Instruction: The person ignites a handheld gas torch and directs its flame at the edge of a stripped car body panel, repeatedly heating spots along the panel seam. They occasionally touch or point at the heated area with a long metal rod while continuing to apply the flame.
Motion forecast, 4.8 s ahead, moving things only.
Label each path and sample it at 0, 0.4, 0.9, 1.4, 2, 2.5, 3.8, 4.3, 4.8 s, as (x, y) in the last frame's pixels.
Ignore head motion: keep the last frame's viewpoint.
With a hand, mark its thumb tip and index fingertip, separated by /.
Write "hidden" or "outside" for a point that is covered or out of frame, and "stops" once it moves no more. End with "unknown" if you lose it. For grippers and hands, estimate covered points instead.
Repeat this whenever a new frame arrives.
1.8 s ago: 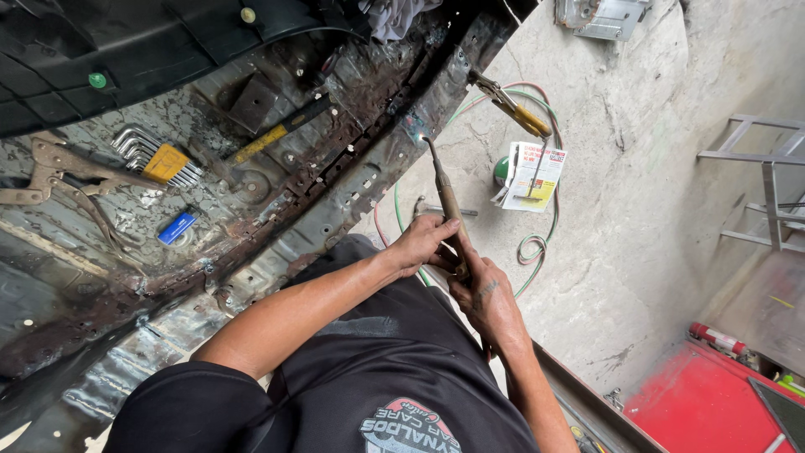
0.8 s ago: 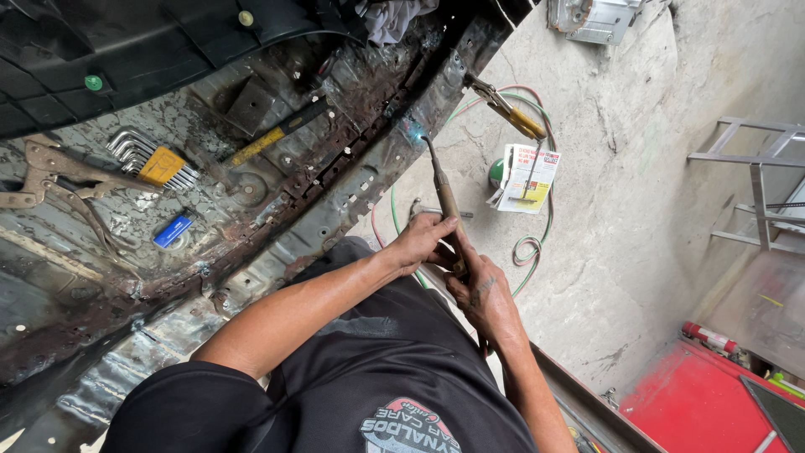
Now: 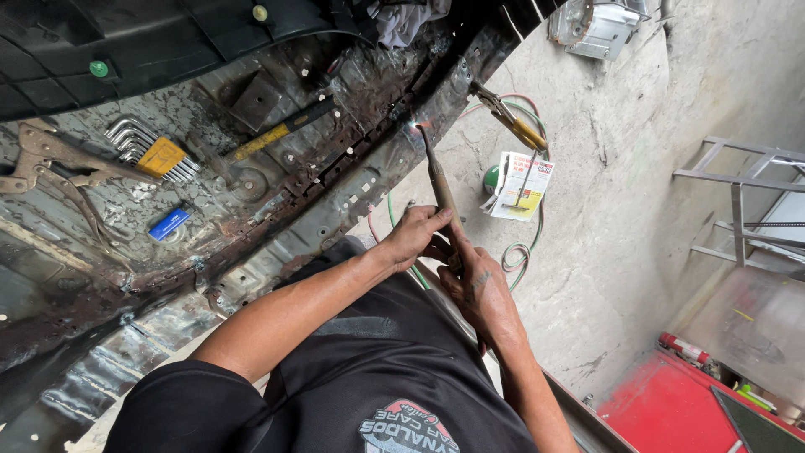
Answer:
brass gas torch: (445, 201) (438, 191) (437, 189) (432, 189) (433, 196) (432, 197) (436, 203) stops
long screwdriver with dark handle: (342, 55) (342, 55) (342, 55) (342, 55) (342, 55) (341, 70) (356, 130) (320, 105) (314, 119)
left hand: (448, 210)/(456, 230) (441, 196)/(451, 215) (440, 196)/(450, 215) (435, 194)/(447, 213) (301, 119)/(302, 103) (322, 123)/(343, 91) (320, 161)/(319, 139) (259, 105)/(283, 84) (265, 127)/(279, 107)
right hand: (444, 273)/(453, 216) (438, 259)/(444, 206) (435, 252)/(442, 207) (431, 247)/(435, 203) (438, 253)/(443, 212) (432, 252)/(438, 216) (432, 252)/(440, 215) (436, 252)/(441, 214) (444, 251)/(449, 213)

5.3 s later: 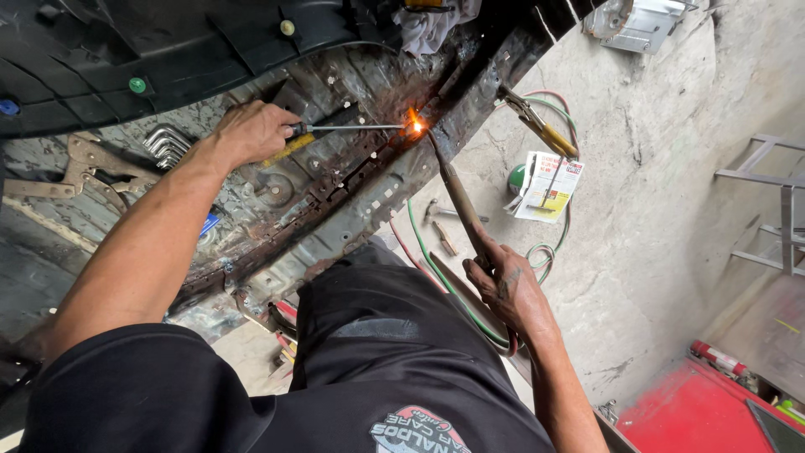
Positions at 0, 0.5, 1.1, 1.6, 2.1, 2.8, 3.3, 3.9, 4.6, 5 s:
long screwdriver with dark handle: (340, 127) (339, 134) (340, 132) (340, 133) (343, 140) (351, 111) (341, 124) (343, 118) (346, 98) (349, 89)
left hand: (296, 130)/(310, 119) (298, 139)/(311, 132) (300, 137)/(311, 132) (299, 136)/(307, 135) (297, 151)/(302, 154) (301, 104)/(315, 101) (295, 127)/(299, 129) (290, 134)/(316, 99) (298, 83)/(323, 54) (303, 64)/(325, 15)
right hand: (468, 264)/(476, 222) (477, 270)/(473, 224) (500, 280)/(490, 229) (482, 272)/(481, 222) stops

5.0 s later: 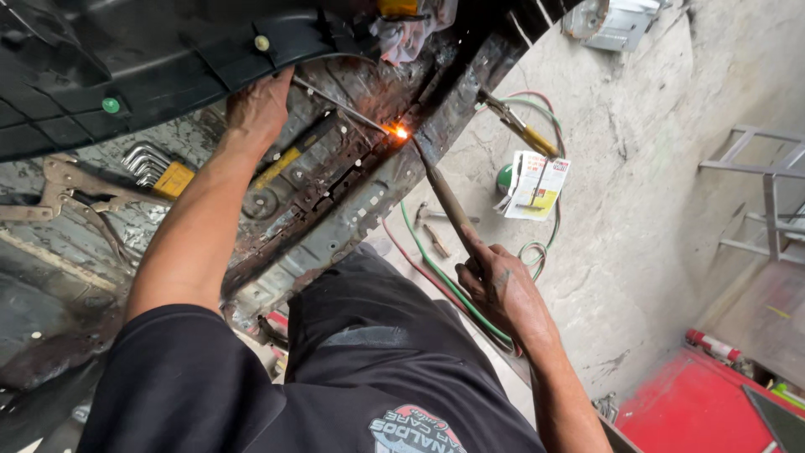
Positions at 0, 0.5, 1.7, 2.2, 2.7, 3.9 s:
brass gas torch: (452, 206) (445, 213) (466, 215) (465, 216) (454, 223) (455, 226)
hammer with yellow and black handle: (287, 157) (290, 156) (257, 168) stops
left hand: (282, 76)/(301, 27) (277, 171)/(286, 138) (318, 243)/(320, 234) (333, 245)/(333, 237) (324, 248)/(322, 241) (315, 252)/(312, 245)
right hand: (473, 275)/(464, 225) (469, 275)/(460, 228) (485, 278)/(475, 230) (479, 279)/(473, 229) (484, 291)/(468, 241) (483, 293)/(467, 244)

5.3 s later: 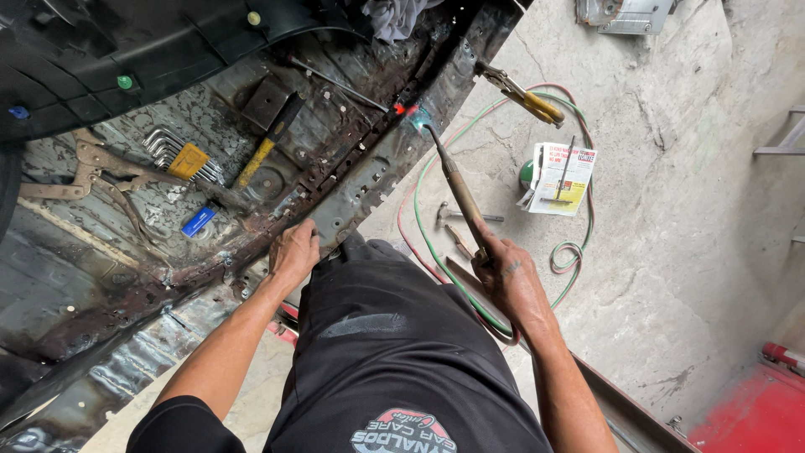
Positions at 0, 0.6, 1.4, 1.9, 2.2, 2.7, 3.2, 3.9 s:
right hand: (481, 264)/(475, 216) (484, 264)/(478, 214) (471, 264)/(463, 216) (482, 266)/(475, 215) (476, 263)/(470, 212) (465, 258)/(464, 208) (467, 251)/(468, 202) (461, 262)/(465, 218)

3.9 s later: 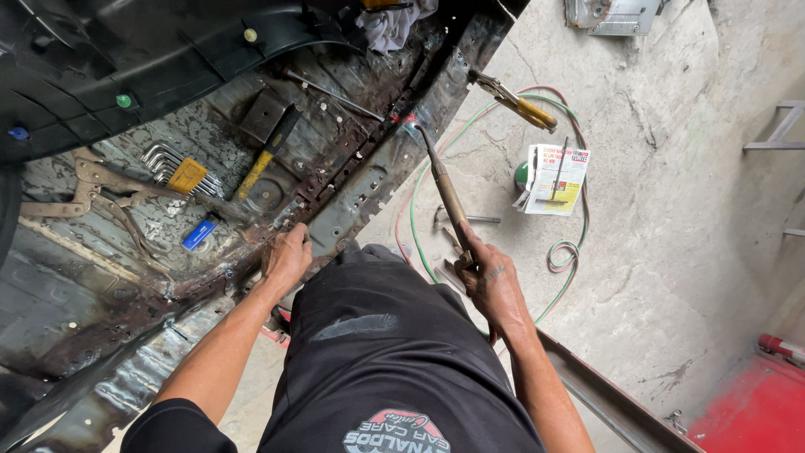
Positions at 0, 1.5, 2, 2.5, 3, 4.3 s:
brass gas torch: (449, 200) (448, 205) (458, 210) (463, 215) (460, 217) (446, 207)
left hand: (313, 240)/(306, 234) (313, 238)/(305, 233) (312, 238)/(305, 235) (311, 235)/(304, 232) (311, 237)/(304, 234) (441, 225)/(446, 237)
right hand: (460, 266)/(461, 223) (458, 272)/(457, 227) (468, 272)/(468, 227) (474, 278)/(473, 232) (468, 283)/(470, 238) (446, 264)/(457, 225)

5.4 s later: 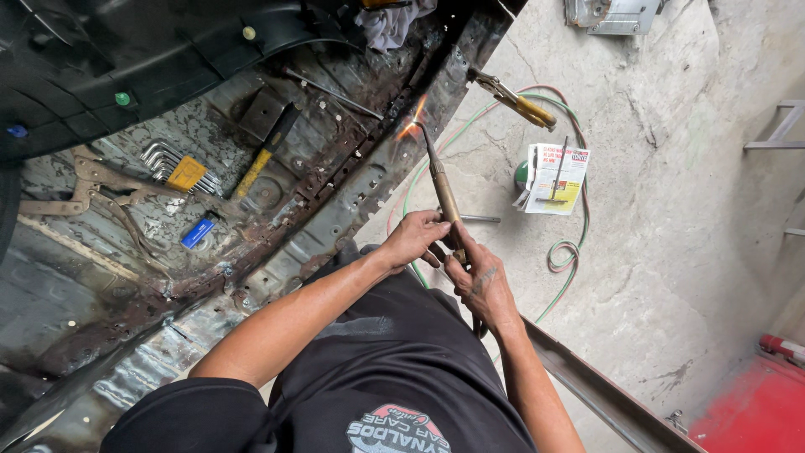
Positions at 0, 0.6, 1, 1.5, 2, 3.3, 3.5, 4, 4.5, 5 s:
brass gas torch: (448, 205) (451, 203) (458, 213) (458, 212) (457, 211) (445, 199) (446, 199) (441, 193) (444, 189) (449, 185)
left hand: (447, 224)/(454, 230) (449, 259)/(458, 269) (457, 271)/(466, 278) (456, 266)/(466, 275) (455, 266)/(465, 276) (446, 252)/(457, 262) (447, 248)/(458, 259) (452, 246)/(463, 259) (452, 240)/(462, 247) (461, 243)/(467, 249)
right hand: (451, 260)/(455, 222) (452, 257)/(460, 220) (458, 266)/(468, 232) (460, 265)/(467, 228) (457, 263)/(466, 228) (448, 255)/(455, 213) (449, 255)/(456, 210) (446, 243)/(450, 202) (450, 238)/(452, 197) (461, 241)/(455, 193)

